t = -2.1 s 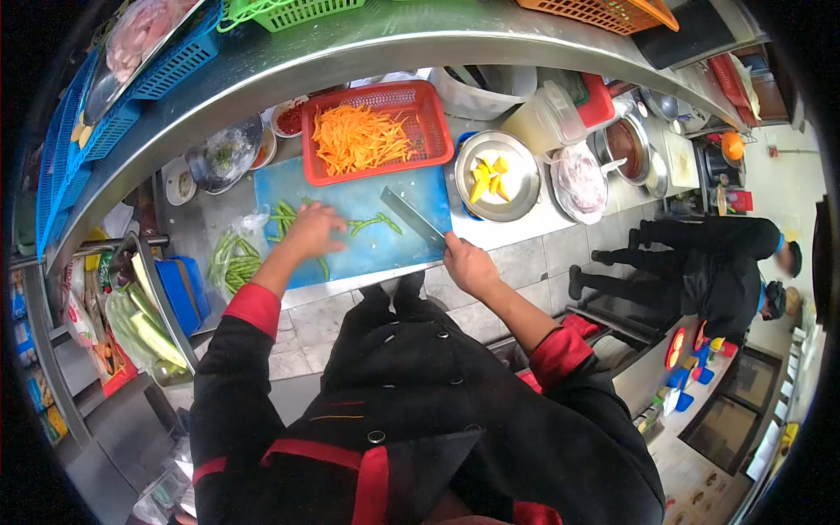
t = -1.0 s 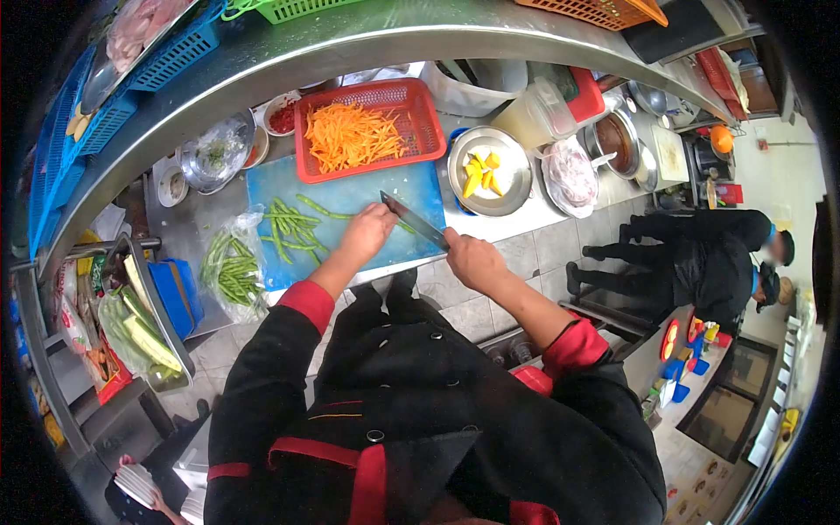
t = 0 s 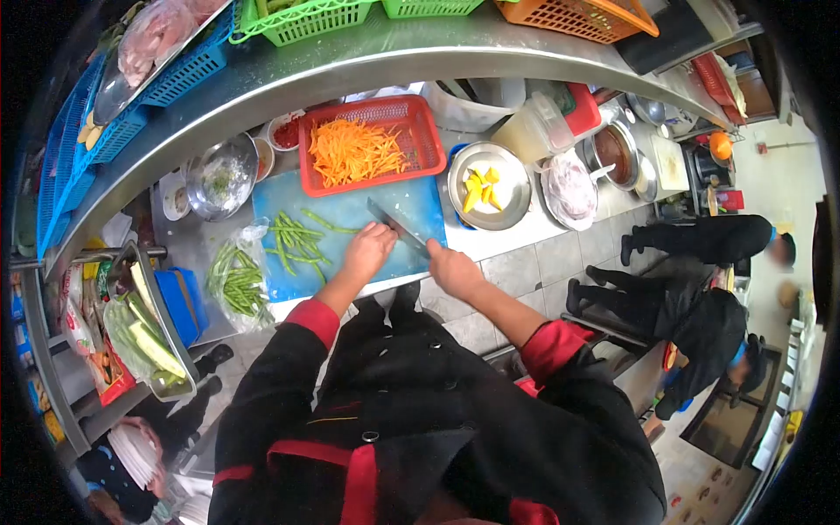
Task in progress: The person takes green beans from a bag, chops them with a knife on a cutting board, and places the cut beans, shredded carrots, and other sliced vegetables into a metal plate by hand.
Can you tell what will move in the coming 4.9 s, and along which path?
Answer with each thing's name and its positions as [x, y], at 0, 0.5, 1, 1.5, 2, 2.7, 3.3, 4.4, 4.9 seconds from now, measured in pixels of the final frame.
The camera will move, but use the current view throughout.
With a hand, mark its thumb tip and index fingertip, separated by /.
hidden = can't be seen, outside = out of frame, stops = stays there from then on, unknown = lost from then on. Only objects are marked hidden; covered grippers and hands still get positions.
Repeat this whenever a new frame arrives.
kitchen knife: [399, 227] [407, 223] [402, 222] [402, 226] [407, 227] [409, 241] [400, 236] [380, 229] [374, 229]
green bean: [327, 224] [327, 224] [327, 224] [327, 224] [327, 224] [329, 226] [384, 237] [379, 235] [367, 235]
left hand: [395, 234]/[396, 230] [379, 237]/[382, 230] [398, 233]/[399, 229] [394, 231]/[394, 225] [395, 237]/[395, 231] [336, 230]/[339, 222] [377, 237]/[379, 232] [366, 236]/[371, 228] [356, 234]/[356, 230]
right hand: [439, 257]/[438, 248] [442, 251]/[442, 239] [444, 249]/[438, 236] [442, 251]/[438, 241] [450, 252]/[441, 236] [444, 264]/[441, 247] [440, 260]/[436, 246] [416, 259]/[414, 248] [414, 254]/[411, 242]

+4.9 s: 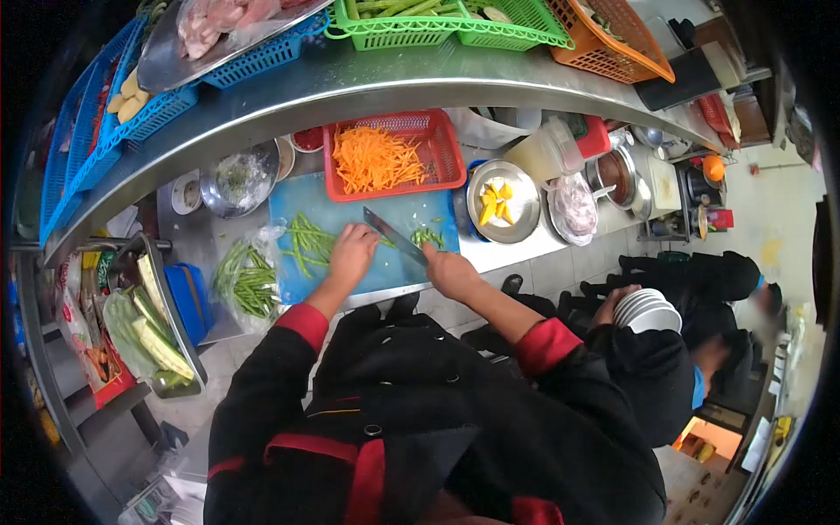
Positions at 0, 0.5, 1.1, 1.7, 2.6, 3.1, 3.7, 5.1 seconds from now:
kitchen knife: [395, 236] [387, 235] [391, 239] [412, 235] [405, 242] [387, 235] [386, 238] [414, 233]
left hand: [376, 240]/[377, 236] [385, 248]/[387, 243] [382, 249]/[383, 244] [358, 232]/[361, 225] [390, 249]/[393, 241] [370, 241]/[370, 234] [374, 241]/[370, 232] [371, 245]/[375, 240]

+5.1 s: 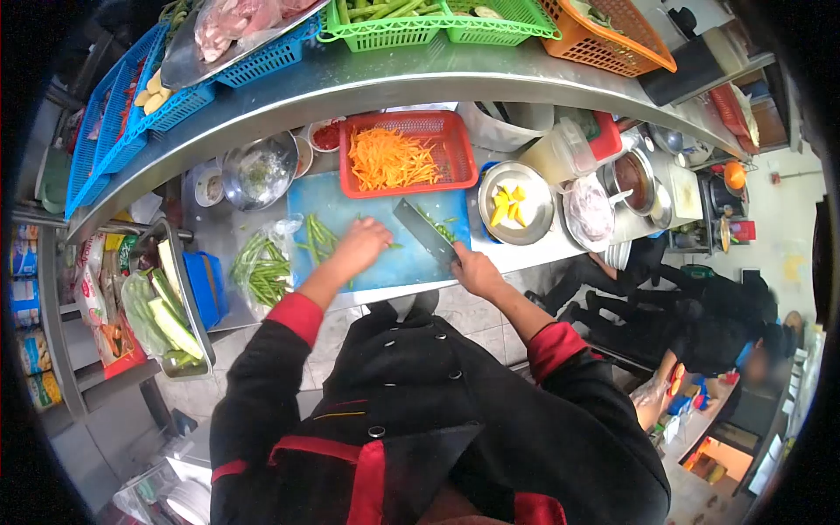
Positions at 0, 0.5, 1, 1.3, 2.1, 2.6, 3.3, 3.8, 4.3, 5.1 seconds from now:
kitchen knife: [425, 232] [426, 240] [425, 239] [429, 238] [424, 239] [421, 244] [406, 235] [402, 231] [397, 234] [433, 235]
green bean: [390, 245] [409, 248] [404, 246] [401, 265] [415, 249] [414, 249] [411, 249] hidden hidden hidden
green bean: hidden [358, 228] [358, 228] [358, 228] [358, 228] [358, 228] [358, 228] [358, 228] [358, 228] [406, 236]
left hand: [382, 242]/[387, 238] [401, 247]/[404, 239] [399, 246]/[400, 242] [396, 254]/[397, 251] [405, 249]/[408, 242] [403, 249]/[410, 241] [408, 248]/[408, 240] [402, 245]/[400, 239] [394, 244]/[394, 240] [400, 236]/[405, 230]
right hand: [454, 263]/[456, 246] [465, 264]/[458, 247] [462, 267]/[459, 251] [463, 265]/[463, 251] [460, 268]/[460, 255] [459, 275]/[455, 260] [448, 265]/[443, 252] [440, 268]/[437, 256] [436, 266]/[431, 253] [456, 266]/[461, 253]

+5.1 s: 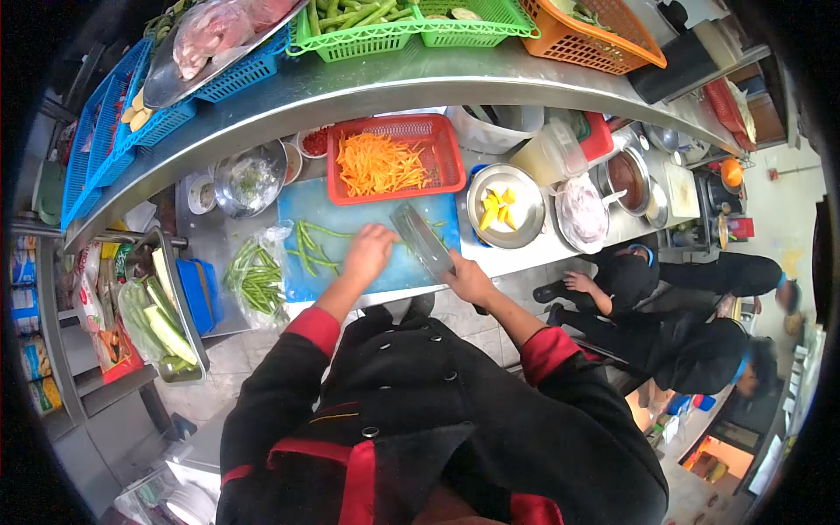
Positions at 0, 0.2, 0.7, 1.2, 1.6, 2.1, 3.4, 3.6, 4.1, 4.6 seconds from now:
kitchen knife: [421, 240] [407, 237] [403, 244] [393, 238] [388, 235] [388, 235] [388, 242] [400, 254] [404, 248] [394, 243]
green bean: [327, 231] [327, 231] [327, 231] [327, 231] [327, 231] [327, 231] [346, 233] [348, 234] [381, 248] [381, 248]
left hand: [388, 241]/[393, 235] [392, 253]/[398, 247] [392, 252]/[394, 246] [384, 244]/[379, 235] [385, 247]/[385, 239] [384, 246]/[383, 240] [345, 233]/[350, 226] [342, 235]/[347, 229] [389, 252]/[391, 247] [388, 254]/[388, 247]
right hand: [445, 271]/[450, 257] [442, 266]/[442, 253] [438, 273]/[436, 260] [431, 269]/[428, 257] [427, 268]/[423, 255] [424, 271]/[420, 260] [418, 276]/[421, 261] [426, 289]/[430, 273] [440, 275]/[435, 257] [431, 278]/[427, 261]

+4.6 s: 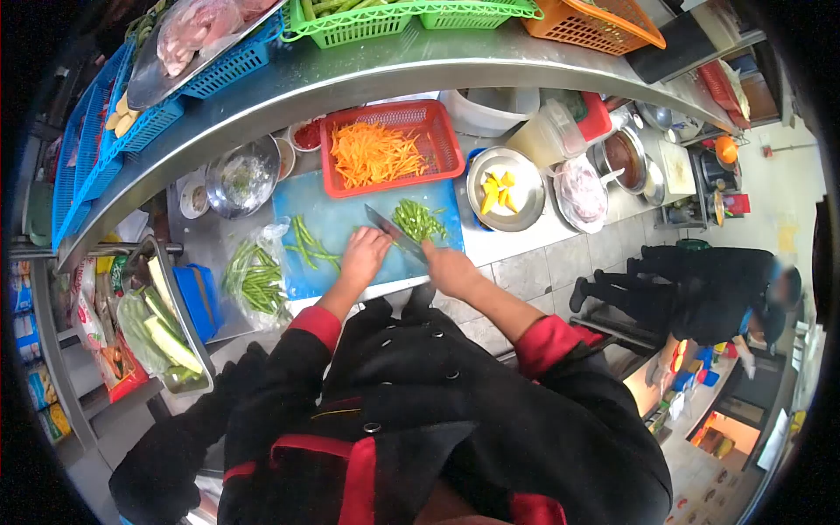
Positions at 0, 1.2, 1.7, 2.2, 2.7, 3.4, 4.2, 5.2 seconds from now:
kitchen knife: [395, 232] [377, 226] [371, 225] [377, 250] [406, 227] [397, 227] [392, 229] [383, 233]
green bean: hidden hidden hidden [323, 255] [399, 242] [396, 236] [382, 235] hidden
left hand: [390, 244]/[389, 237] [378, 239]/[376, 233] [371, 237]/[371, 232] [316, 256]/[320, 248] [388, 241]/[392, 237] [387, 237]/[392, 230] [372, 234]/[373, 227] [377, 243]/[377, 238]
right hand: [435, 265]/[430, 249] [420, 249]/[415, 240] [411, 253]/[405, 240] [415, 274]/[413, 258] [444, 255]/[444, 240] [437, 258]/[433, 246] [434, 252]/[428, 237] [424, 259]/[420, 245]

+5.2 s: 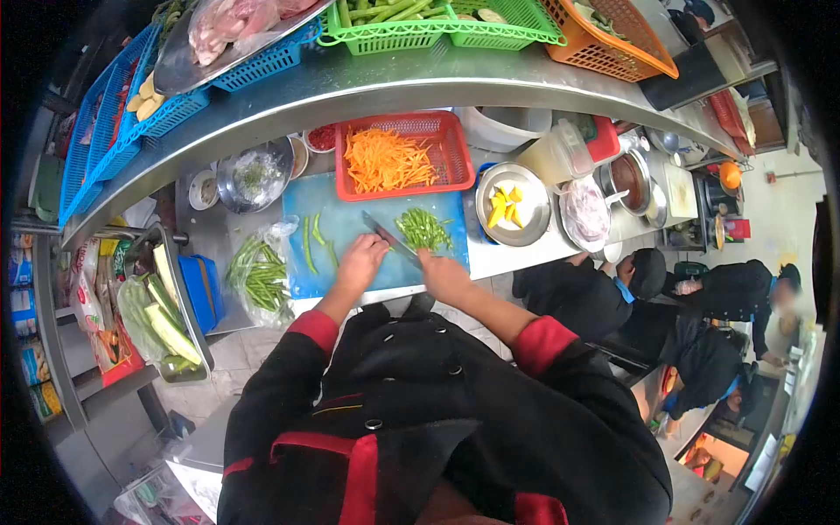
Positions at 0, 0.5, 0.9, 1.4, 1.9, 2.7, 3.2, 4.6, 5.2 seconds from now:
kitchen knife: [391, 239] [390, 242] [374, 232] [419, 233] [393, 232] [395, 236] [384, 232] [373, 233] [412, 233]
green bean: [333, 255] [333, 255] [333, 255] [395, 244] [398, 244] [390, 244] [392, 246] hidden hidden
green bean: [316, 228] [316, 228] [316, 228] [316, 228] [316, 228] [316, 228] [316, 228] [316, 227] [373, 242]
left hand: [385, 249]/[384, 244] [378, 247]/[378, 241] [372, 246]/[373, 242] [380, 243]/[384, 235] [390, 246]/[396, 239] [383, 245]/[382, 239] [385, 248]/[386, 241] [331, 232]/[323, 227] [362, 247]/[362, 241]
right hand: [429, 267]/[426, 254] [426, 264]/[422, 255] [414, 257]/[409, 245] [447, 263]/[447, 246] [436, 260]/[430, 249] [432, 262]/[428, 247] [422, 258]/[418, 250] [409, 263]/[407, 246] [441, 262]/[444, 247]

